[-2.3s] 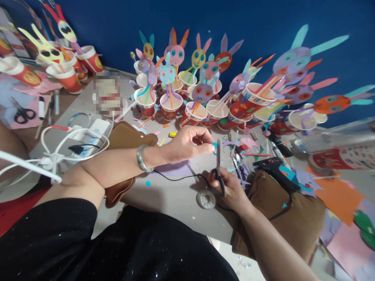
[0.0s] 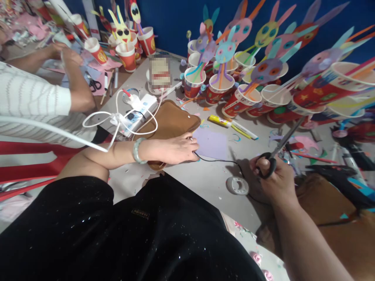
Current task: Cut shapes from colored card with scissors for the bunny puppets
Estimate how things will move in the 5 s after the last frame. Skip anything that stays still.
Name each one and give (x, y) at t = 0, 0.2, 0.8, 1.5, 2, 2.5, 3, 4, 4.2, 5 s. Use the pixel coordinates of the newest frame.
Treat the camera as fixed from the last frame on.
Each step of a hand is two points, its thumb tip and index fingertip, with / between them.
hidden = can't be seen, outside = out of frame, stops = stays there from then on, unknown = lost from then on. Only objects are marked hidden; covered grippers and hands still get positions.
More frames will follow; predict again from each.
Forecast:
black-handled scissors: (275, 152) (275, 152) (273, 153) (272, 155) (271, 153) (271, 153) (269, 153) (266, 155) stops
small teal card piece: (198, 160) (190, 157) hidden hidden hidden hidden hidden hidden hidden hidden
brown padded pouch: (171, 131) (171, 131) (170, 129) (169, 129) (171, 126) (170, 124) (173, 126) (166, 127) stops
left hand: (190, 154)/(190, 160) (184, 152)/(182, 157) (175, 153)/(175, 158) (176, 141)/(181, 134) (171, 126)/(161, 128) (171, 123)/(159, 126) (183, 132)/(176, 135) (164, 119)/(155, 120) (160, 118)/(151, 119) (158, 120)/(147, 122)
right hand: (254, 155)/(254, 167) (254, 155)/(254, 168) (255, 156)/(254, 168) (253, 157)/(254, 168) (252, 158)/(254, 169) (250, 158)/(253, 169) (250, 156)/(253, 168) (247, 160)/(255, 170) stops

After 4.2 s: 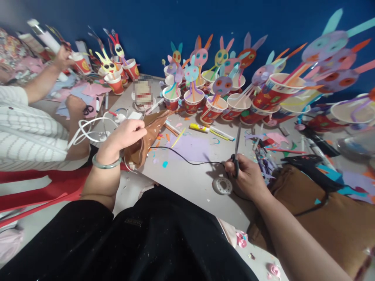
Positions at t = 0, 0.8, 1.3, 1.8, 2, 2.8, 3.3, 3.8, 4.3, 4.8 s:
black-handled scissors: (236, 154) (235, 154) (234, 153) (234, 153) (235, 154) (237, 154) (229, 158) (224, 158) (229, 155) (245, 164)
brown padded pouch: (146, 138) (144, 138) (147, 140) (156, 141) (159, 141) (156, 144) stops
left hand: (143, 131)/(134, 133) (141, 133)/(131, 136) (150, 140)/(142, 142) (164, 149)/(159, 153) (172, 151)/(166, 155) (172, 129)/(178, 129) (174, 128)/(181, 126) (164, 113)/(164, 110) (218, 156)/(212, 157) (221, 152)/(212, 155)
right hand: (220, 160)/(232, 168) (220, 161)/(231, 168) (220, 160)/(231, 168) (220, 160)/(231, 169) (220, 160)/(231, 169) (223, 161)/(232, 169) (218, 164)/(231, 171) (215, 164)/(231, 170) (218, 160)/(232, 168) (239, 165)/(246, 172)

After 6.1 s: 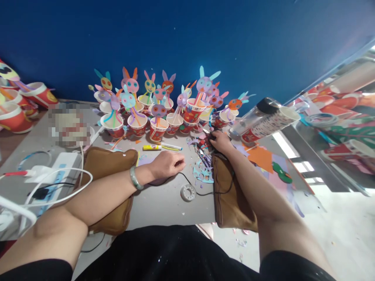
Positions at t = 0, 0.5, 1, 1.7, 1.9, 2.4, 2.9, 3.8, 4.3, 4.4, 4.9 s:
black-handled scissors: (210, 134) (218, 137) (211, 138) (184, 168) (183, 169) (206, 151) (197, 156) (189, 162) stops
small pink card piece: hidden hidden hidden (184, 161) (179, 168) (184, 158) (182, 150) (181, 146) stops
left hand: (184, 163)/(179, 167) (181, 163)/(178, 167) (179, 163)/(176, 167) (188, 152)/(184, 164) (190, 160)/(179, 166) (187, 155)/(182, 161) (182, 146)/(179, 150) (180, 144)/(175, 146) stops
right hand: (209, 139)/(209, 139) (217, 140)/(216, 142) (210, 140)/(209, 141) (192, 161)/(190, 166) (191, 162)/(187, 165) (194, 156)/(190, 156) (189, 168)/(195, 167) (183, 171)/(191, 176) (183, 170)/(188, 178) (184, 169)/(189, 179) (184, 168)/(192, 180)

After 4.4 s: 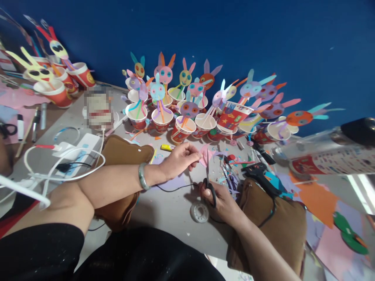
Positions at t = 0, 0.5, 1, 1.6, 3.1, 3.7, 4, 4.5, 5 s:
black-handled scissors: (208, 179) (208, 178) (210, 179) (222, 175) (230, 176) (224, 180) (235, 178) (212, 173) (226, 172)
small pink card piece: (205, 156) (204, 155) (207, 161) (206, 165) (207, 183) (208, 179) (207, 181) (209, 178) (211, 178)
left hand: (203, 155)/(196, 155) (204, 153)/(196, 154) (207, 160)/(199, 160) (207, 165)/(200, 163) (212, 183)/(206, 188) (209, 177)/(206, 186) (212, 176)/(206, 182) (212, 177)/(207, 176) (213, 178)/(205, 181)
right hand: (203, 188)/(205, 197) (204, 185)/(208, 200) (205, 186)/(208, 198) (207, 180)/(212, 192) (210, 180)/(215, 184) (210, 183)/(208, 183) (215, 180)/(213, 181) (211, 181)/(214, 188) (212, 179)/(218, 186)

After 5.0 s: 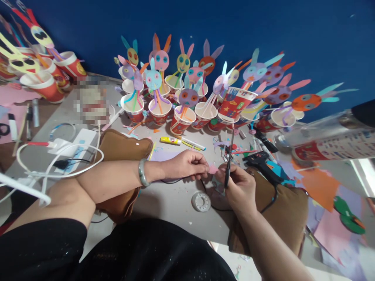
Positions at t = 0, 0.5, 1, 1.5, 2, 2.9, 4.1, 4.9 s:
black-handled scissors: (229, 162) (224, 163) (218, 166) (226, 162) (218, 165) (212, 168) stops
small pink card piece: (213, 169) (213, 174) (210, 174) (211, 166) (210, 169) (209, 147) stops
left hand: (215, 169)/(207, 172) (218, 178)/(210, 175) (211, 186)/(208, 184) (218, 169)/(206, 173) (215, 176)/(208, 176) (215, 151)/(208, 155) (210, 151)/(203, 155) (211, 150)/(203, 155)
right hand: (214, 170)/(220, 176) (211, 172)/(218, 179) (210, 175)/(214, 181) (213, 169)/(216, 175) (209, 172)/(214, 178) (202, 187)/(205, 181) (202, 179)/(206, 185) (203, 178)/(206, 185)

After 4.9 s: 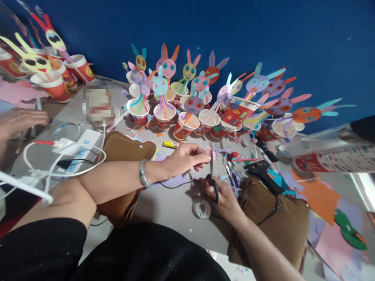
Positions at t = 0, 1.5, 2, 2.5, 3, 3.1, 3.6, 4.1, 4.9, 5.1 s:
black-handled scissors: (212, 176) (228, 169) (236, 171) (234, 173) (230, 176) (224, 179) (217, 176) (229, 174) (237, 173) (230, 174)
small pink card piece: (210, 154) (207, 155) (212, 168) (213, 172) (207, 190) (207, 192) (209, 184) (213, 181) (214, 178) (213, 163)
left hand: (214, 157)/(206, 161) (217, 160)/(210, 165) (223, 174)/(217, 180) (216, 173)/(214, 173) (211, 184)/(206, 188) (211, 185)/(205, 190) (213, 174)/(213, 176) (216, 181)/(209, 179) (218, 182)/(210, 180) (218, 167)/(208, 166)
right hand: (205, 184)/(207, 192) (214, 176)/(217, 188) (221, 179)/(219, 181) (214, 180)/(214, 179) (213, 189)/(212, 191) (208, 190)/(210, 192) (202, 188)/(211, 193) (209, 183)/(218, 187) (221, 182)/(221, 185) (220, 193)/(214, 185)

